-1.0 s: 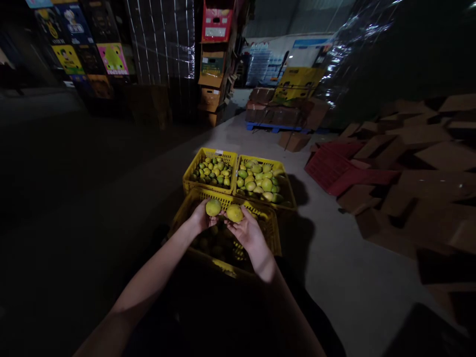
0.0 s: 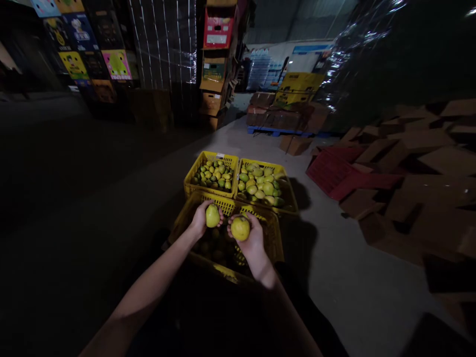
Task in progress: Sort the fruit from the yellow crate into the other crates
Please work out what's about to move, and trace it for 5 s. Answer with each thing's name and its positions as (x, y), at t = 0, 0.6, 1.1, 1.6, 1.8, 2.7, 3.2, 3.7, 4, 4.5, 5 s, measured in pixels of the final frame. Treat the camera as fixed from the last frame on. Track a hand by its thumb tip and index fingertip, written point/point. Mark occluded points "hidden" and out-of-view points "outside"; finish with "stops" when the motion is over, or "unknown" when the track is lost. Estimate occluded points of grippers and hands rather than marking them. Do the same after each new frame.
green citrus fruit: (212, 215) (217, 226) (210, 211) (212, 214) (211, 213) (207, 205) (204, 207) (207, 202) (207, 199) (213, 202) (213, 203)
yellow citrus fruit: (240, 228) (241, 231) (236, 222) (236, 222) (236, 221) (233, 210) (226, 209) (227, 207) (229, 209) (237, 209) (241, 212)
left hand: (213, 201)/(220, 210) (223, 211)/(224, 225) (209, 198)/(212, 203) (210, 203)/(221, 208) (209, 206)/(215, 208) (218, 213)/(208, 199) (211, 216)/(203, 199) (203, 207)/(203, 196) (199, 203)/(205, 196) (205, 204)/(216, 200) (208, 205)/(218, 199)
right hand: (246, 212)/(238, 216) (243, 212)/(238, 225) (235, 212)/(235, 214) (238, 210)/(238, 215) (239, 211)/(237, 215) (225, 216)/(239, 206) (221, 215)/(231, 202) (230, 213)/(234, 200) (237, 213)/(238, 204) (246, 214)/(244, 211) (250, 216)/(245, 211)

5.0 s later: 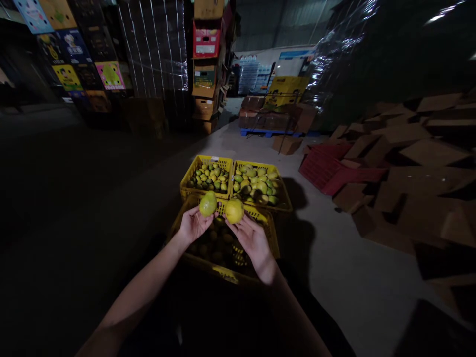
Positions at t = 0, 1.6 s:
yellow citrus fruit: (234, 211) (266, 231)
left hand: (203, 207)/(213, 201) (220, 243)/(223, 246)
right hand: (243, 214)/(239, 211) (270, 219)/(268, 215)

